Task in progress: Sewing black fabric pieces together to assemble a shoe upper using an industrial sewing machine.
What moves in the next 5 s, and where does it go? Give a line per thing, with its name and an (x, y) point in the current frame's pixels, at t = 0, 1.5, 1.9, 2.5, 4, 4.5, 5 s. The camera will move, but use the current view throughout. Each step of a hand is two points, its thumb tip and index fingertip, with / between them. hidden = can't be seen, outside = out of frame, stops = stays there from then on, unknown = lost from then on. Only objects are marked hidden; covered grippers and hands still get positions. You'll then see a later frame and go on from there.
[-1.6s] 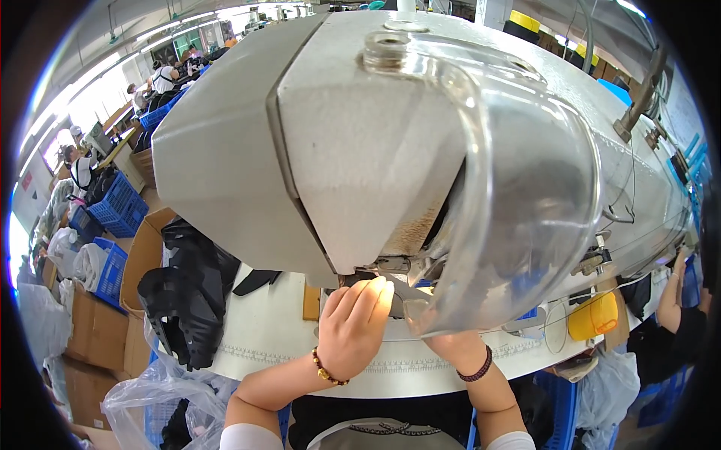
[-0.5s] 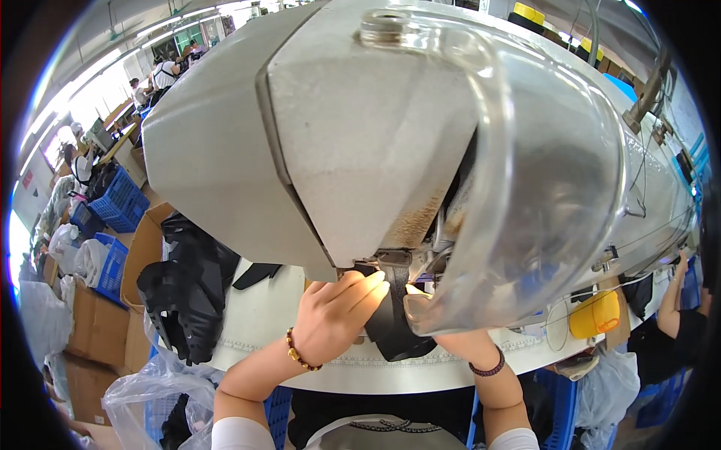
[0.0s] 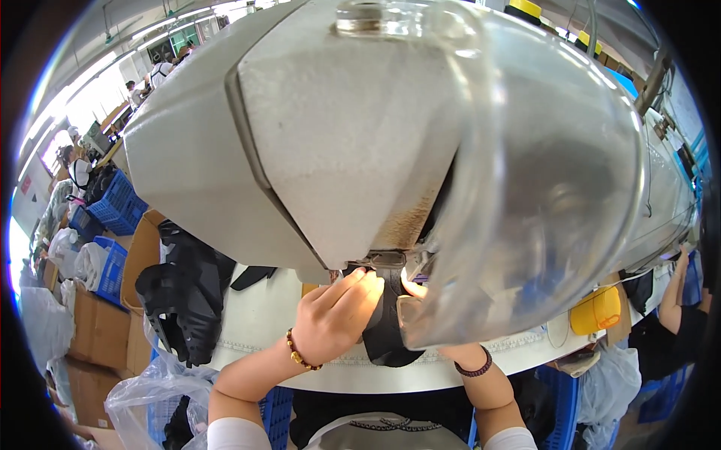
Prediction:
black shoe upper: (389, 321) (384, 318) (383, 318) (392, 323) (396, 293) hidden hidden
left hand: (362, 306)/(376, 285) (353, 317)/(361, 315) (350, 324)/(360, 317) (353, 308)/(363, 305) (355, 289)/(369, 277) (353, 307)/(368, 288) (364, 293)/(369, 277)
right hand: (405, 311)/(403, 296) (408, 341)/(401, 327) (410, 340)/(405, 327) (415, 320)/(417, 302) (421, 292)/(416, 271) (410, 305)/(408, 280) (407, 291)/(410, 276)

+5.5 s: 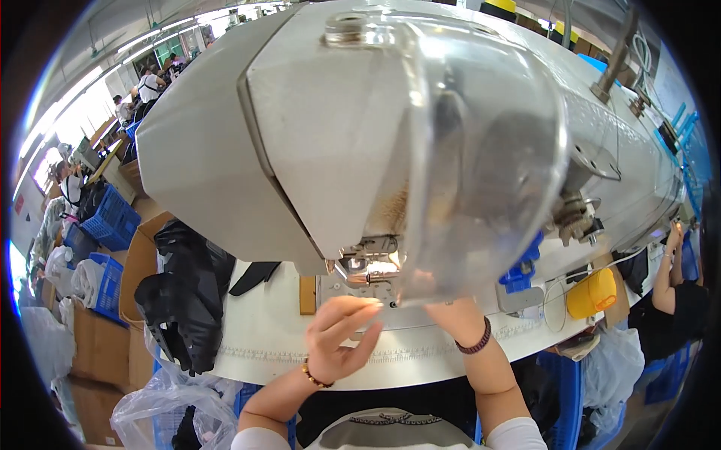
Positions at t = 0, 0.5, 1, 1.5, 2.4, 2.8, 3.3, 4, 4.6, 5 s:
black shoe upper: hidden (484, 325) (314, 441) (149, 399) (152, 296) (195, 291) stops
black shoe upper: hidden hidden (524, 396) (524, 396) (524, 396) (524, 396) (524, 396) (362, 305) (371, 309) (371, 308)
black fabric strip: (255, 276) (255, 276) (255, 276) (255, 276) (255, 276) (255, 276) (272, 241) (324, 302) (276, 322) (270, 324)
left hand: (379, 326)/(376, 307) (410, 295)/(466, 278) (355, 396)/(351, 343) (177, 397)/(185, 369) (203, 331)/(193, 329) (256, 259)/(253, 252) (263, 235)/(257, 225) (323, 311)/(327, 286) (351, 314)/(366, 295) (350, 313)/(368, 292)
right hand: (416, 284)/(417, 275) (524, 347)/(526, 339) (425, 365)/(411, 356) (255, 363)/(251, 356) (281, 349)/(273, 330) (459, 372)/(454, 361) (544, 390)/(545, 386) (394, 309)/(380, 291) (388, 315)/(389, 305) (392, 315)/(386, 302)

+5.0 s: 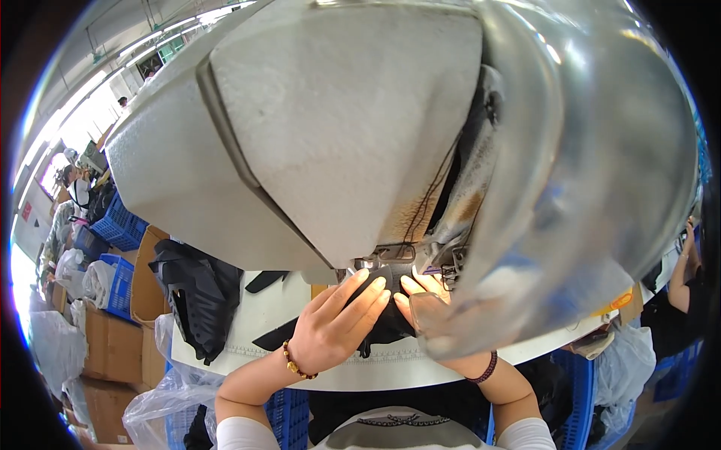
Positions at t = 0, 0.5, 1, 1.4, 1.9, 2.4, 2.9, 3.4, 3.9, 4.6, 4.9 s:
black shoe upper: (385, 309) (383, 312) (385, 312) (383, 311) (372, 317) (388, 312) (403, 309) (412, 328) (391, 315) (392, 295) (395, 303)
black fabric strip: (278, 334) (260, 308) (278, 298) (283, 298) (278, 307) (279, 324) hidden hidden hidden hidden hidden
left hand: (363, 315)/(382, 294) (361, 311)/(380, 283) (359, 299)/(379, 278) (356, 296)/(381, 278) (351, 297)/(372, 281) (353, 303)/(372, 284) (374, 306)/(379, 287) (396, 325)/(382, 279) (359, 321)/(375, 294) (379, 315)/(390, 295) (370, 318)/(383, 285)
right hand: (407, 315)/(401, 302) (410, 326)/(396, 304) (413, 326)/(397, 297) (412, 324)/(403, 302) (415, 316)/(403, 283) (427, 301)/(414, 275) (428, 269)/(420, 241) (431, 284)/(428, 259) (406, 324)/(406, 297) (409, 320)/(408, 302) (407, 315)/(404, 299)

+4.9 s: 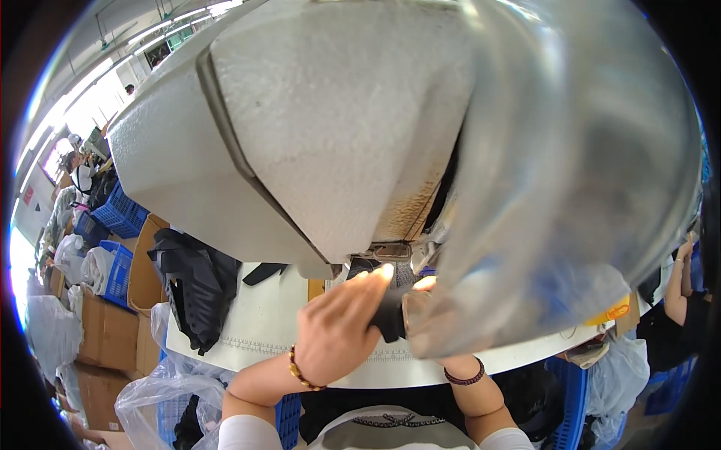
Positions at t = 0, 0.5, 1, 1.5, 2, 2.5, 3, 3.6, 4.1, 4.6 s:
black shoe upper: (391, 301) (382, 308) (374, 287) (373, 282) (389, 289) (385, 294) (349, 279) (363, 285) (374, 290) (404, 294)
left hand: (365, 315)/(380, 282) (373, 336)/(382, 323) (378, 333)/(390, 309) (379, 319)/(393, 295) (373, 306)/(393, 279) (378, 305)/(381, 275) (377, 310)/(389, 286) (364, 295)/(364, 285) (366, 273)/(362, 255) (361, 294)/(367, 284)
right hand: (403, 313)/(400, 298) (408, 318)/(413, 291) (403, 323)/(410, 297) (417, 302)/(415, 294) (406, 304)/(401, 291) (385, 309)/(382, 287) (445, 286)/(442, 266) (421, 287)/(421, 270) (420, 312)/(413, 292) (412, 302)/(412, 282)

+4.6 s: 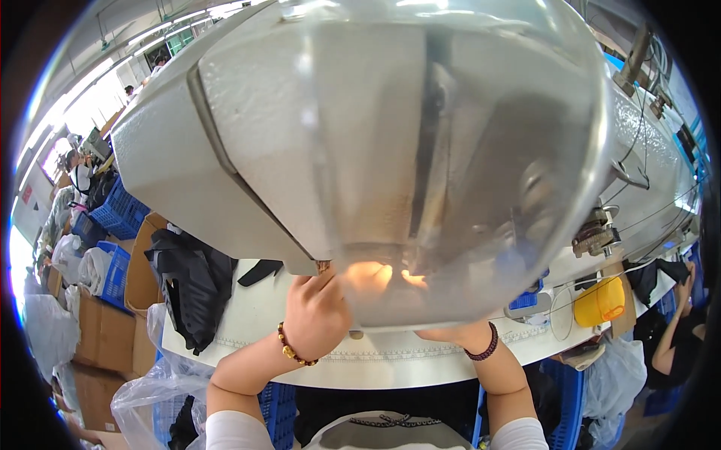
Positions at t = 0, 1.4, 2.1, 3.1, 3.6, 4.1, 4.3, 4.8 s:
black shoe upper: (394, 295) (396, 294) (388, 324) hidden hidden (372, 283) (369, 277) (367, 274)
black fabric strip: hidden hidden hidden hidden hidden (355, 338) (365, 345) (369, 344)
left hand: (352, 295)/(358, 285) (356, 295)/(360, 286) (347, 272)/(334, 242) (345, 295)/(354, 285) (325, 293)/(318, 284) (350, 320)/(368, 292) (358, 316)/(373, 290) (369, 309)/(376, 288)
right hand: (402, 303)/(402, 283) (395, 294)/(394, 261) (417, 246)/(414, 225) (430, 251)/(430, 232) (438, 258)/(441, 236) (417, 313)/(404, 297) (420, 309)/(409, 297) (428, 315)/(421, 293)

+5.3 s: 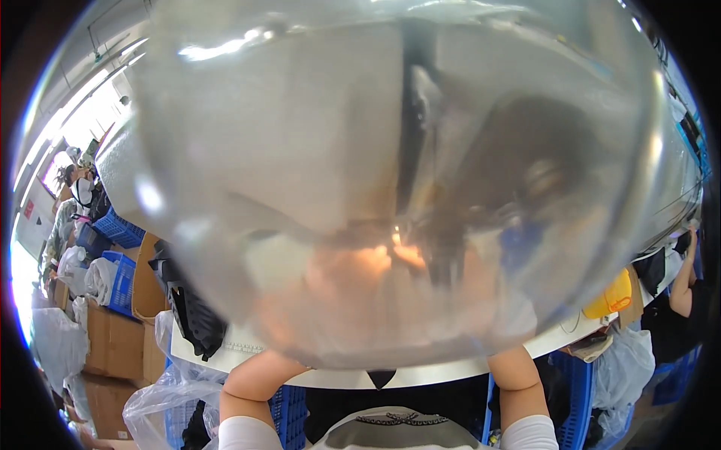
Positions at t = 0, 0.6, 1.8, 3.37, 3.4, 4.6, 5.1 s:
black shoe upper: (367, 277) (362, 279) (379, 294) hidden hidden hidden hidden
black fabric strip: (382, 373) (382, 351) (334, 318) (313, 308) (311, 307) hidden (327, 316)
left hand: (380, 323)/(379, 306) (366, 316)/(382, 298) (343, 291)/(374, 279) (375, 315)/(376, 287) (373, 316)/(375, 286) (355, 293)/(358, 281) (334, 272)/(348, 259)
right hand: (413, 301)/(407, 291) (412, 301)/(403, 285) (402, 304)/(385, 284) (410, 298)/(405, 282) (409, 299)/(404, 282) (400, 307)/(397, 281) (380, 317)/(365, 293)

